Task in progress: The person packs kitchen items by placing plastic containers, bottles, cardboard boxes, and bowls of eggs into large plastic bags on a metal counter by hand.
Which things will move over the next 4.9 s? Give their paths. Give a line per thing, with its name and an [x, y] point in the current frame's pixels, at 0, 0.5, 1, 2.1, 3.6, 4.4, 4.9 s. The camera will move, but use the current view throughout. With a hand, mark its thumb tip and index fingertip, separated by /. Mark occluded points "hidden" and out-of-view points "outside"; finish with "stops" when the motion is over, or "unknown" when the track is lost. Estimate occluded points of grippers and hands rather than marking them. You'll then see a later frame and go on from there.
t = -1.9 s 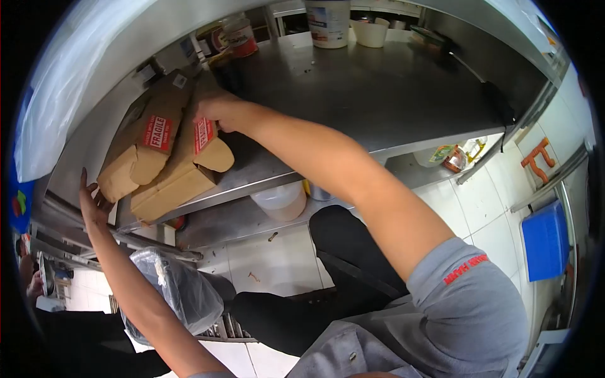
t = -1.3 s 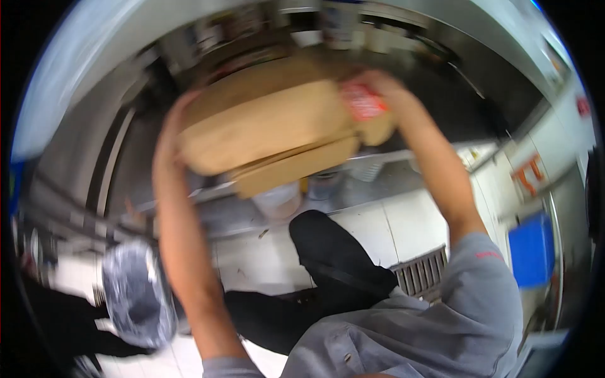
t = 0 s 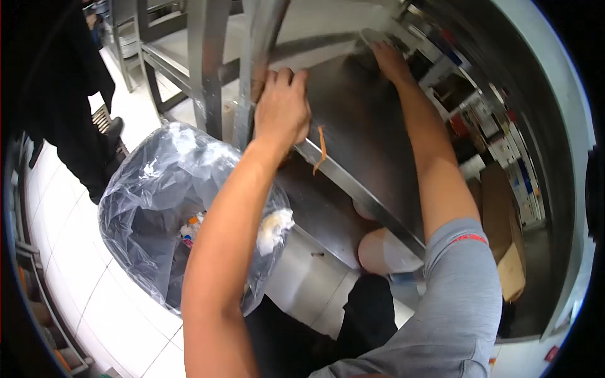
round plastic container with dark contents: [367, 52] [432, 166] hidden [454, 180] hidden hidden hidden
stack of translucent lidded containers: [402, 38] [402, 38] [391, 42] [372, 56] hidden [579, 249] [579, 237]
left hand: [302, 90]/[306, 72] [310, 99]/[309, 78] [308, 91]/[307, 77] [320, 91]/[308, 73] unknown
right hand: [382, 58]/[371, 42] [419, 130]/[429, 122] [388, 41]/[391, 37] [368, 73]/[368, 66] unknown

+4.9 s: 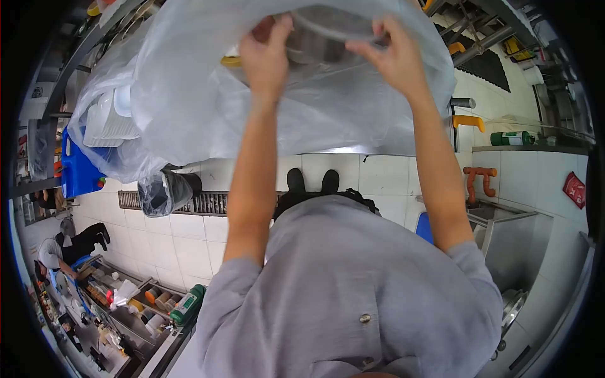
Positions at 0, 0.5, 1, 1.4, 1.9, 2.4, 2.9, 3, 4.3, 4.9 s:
round plastic container with dark contents: [340, 26] [367, 21] [368, 44] [365, 42] [373, 52] [360, 47] stops
large translucent plastic bag: [288, 85] [277, 75] [265, 62] [323, 45] [344, 78] [353, 110] [353, 110] [353, 110] [353, 110] [317, 82]
Knorr tub with green lid: hidden hidden hidden hidden hidden hidden hidden hidden [329, 192] [400, 201]
left hand: [280, 19]/[272, 16] outside outside outside [363, 69]/[381, 54] [373, 128]/[375, 105] [348, 88]/[347, 84] [356, 80]/[354, 76] [312, 198]/[311, 191] [351, 51]/[381, 22]
right hand: [355, 52]/[377, 37] [365, 39]/[384, 33] [364, 57]/[382, 53] [363, 63]/[378, 53] [376, 138]/[377, 134] [363, 199]/[374, 194] [298, 218]/[301, 215] [301, 218]/[304, 214] [329, 229]/[334, 221] [409, 233]/[411, 215]

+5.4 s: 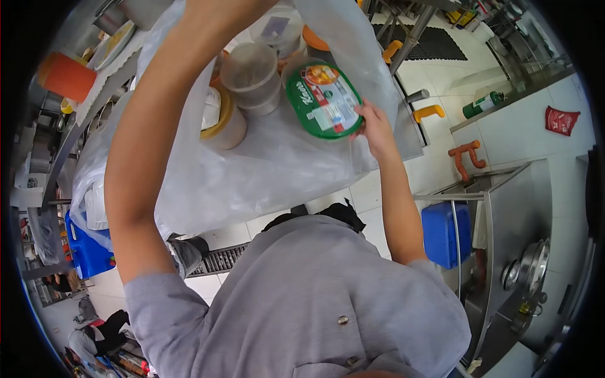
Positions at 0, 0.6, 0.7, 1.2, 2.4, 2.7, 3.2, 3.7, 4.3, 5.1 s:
large translucent plastic bag: [269, 123] [289, 103] [294, 103] [290, 103] [299, 105] [312, 109] [260, 107] stops
Knorr tub with green lid: [323, 98] [313, 64] [316, 68] [294, 30] [328, 22] [340, 29] hidden hidden hidden hidden
clear shaker cup with black logo: hidden hidden hidden hidden hidden hidden hidden [30, 199] [30, 199] [36, 172]
right hand: [358, 106]/[351, 101] [337, 60]/[336, 62] [339, 59]/[337, 59] [312, 5]/[310, 2] [351, 8]/[353, 9] [350, 9]/[357, 6] [325, 145]/[324, 143] [215, 279]/[211, 277] [131, 258]/[127, 256] unknown

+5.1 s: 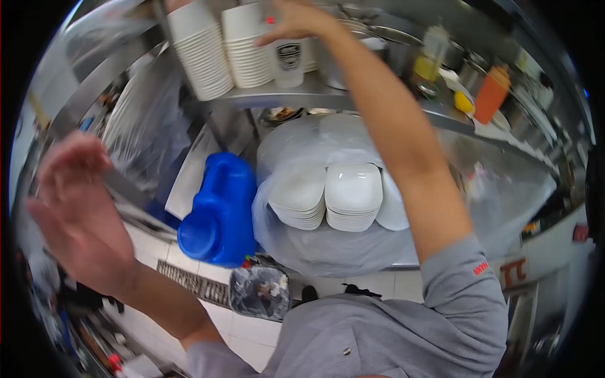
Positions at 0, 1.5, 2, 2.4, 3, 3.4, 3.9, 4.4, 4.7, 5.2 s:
large translucent plastic bag: [492, 198] [492, 198] [492, 198] [492, 198] [492, 198] [492, 198] [492, 198] [492, 198] [492, 198] [503, 214]
clear shaker cup with black logo: [287, 57] [464, 82] stops
steel pot with white paper towels: [345, 61] [345, 61] [351, 59] [315, 55] [312, 255] [422, 283] [517, 253] [511, 194] stops
steel pot with eggs: [397, 52] [397, 52] [390, 45] [390, 20] [406, 244] [475, 291] [514, 316] [516, 298] [530, 261] [527, 206]
left hand: [32, 210]/[58, 150] [203, 151]/[205, 144] [359, 69]/[339, 42] [321, 71]/[292, 56] [302, 271]/[273, 267] [422, 314]/[413, 298] [508, 270]/[511, 259] [510, 204]/[509, 195] [508, 198]/[507, 187] [538, 178]/[542, 171]
right hand: [263, 38]/[273, 13] [405, 43]/[405, 30] [396, 48]/[398, 40] [402, 30]/[407, 23] [429, 280]/[430, 274] [480, 319]/[484, 317] [506, 333]/[509, 332] [512, 313]/[516, 311] [531, 278]/[533, 275] [532, 224]/[534, 222]

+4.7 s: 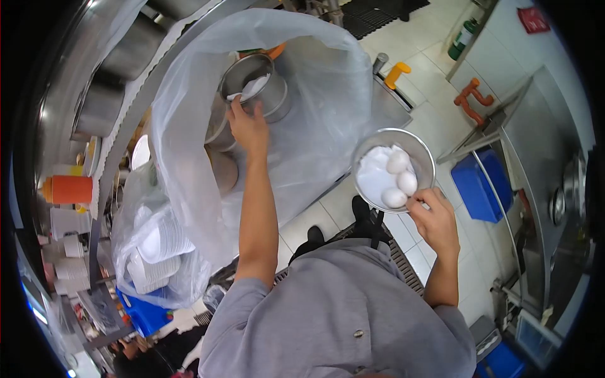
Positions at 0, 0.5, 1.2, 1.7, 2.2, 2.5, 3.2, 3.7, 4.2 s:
large translucent plastic bag: [260, 123] [254, 150] [245, 151] [247, 156] [224, 126] [235, 122] stops
steel pot with white paper towels: [253, 85] [245, 103] stops
steel pot with eggs: [393, 170] [247, 123] [198, 80] [205, 72] hidden hidden hidden hidden hidden
short stack of wide white paper bowls: hidden hidden hidden hidden hidden hidden [74, 239] [88, 270] [186, 289]
left hand: [260, 105]/[241, 98] [139, 140]/[126, 129] [79, 122]/[75, 114] [97, 160]/[87, 153] [159, 330]/[145, 329] outside/[139, 377] [144, 333]/[142, 330] [101, 299]/[98, 287] [170, 316]/[164, 282]
right hand: [410, 209]/[411, 205] [289, 140]/[288, 132] [201, 80]/[198, 72] [201, 69]/[197, 60] [237, 123]/[221, 115] [248, 256]/[225, 251] [69, 257]/[61, 249] [86, 293]/[82, 288] [184, 314]/[172, 270]

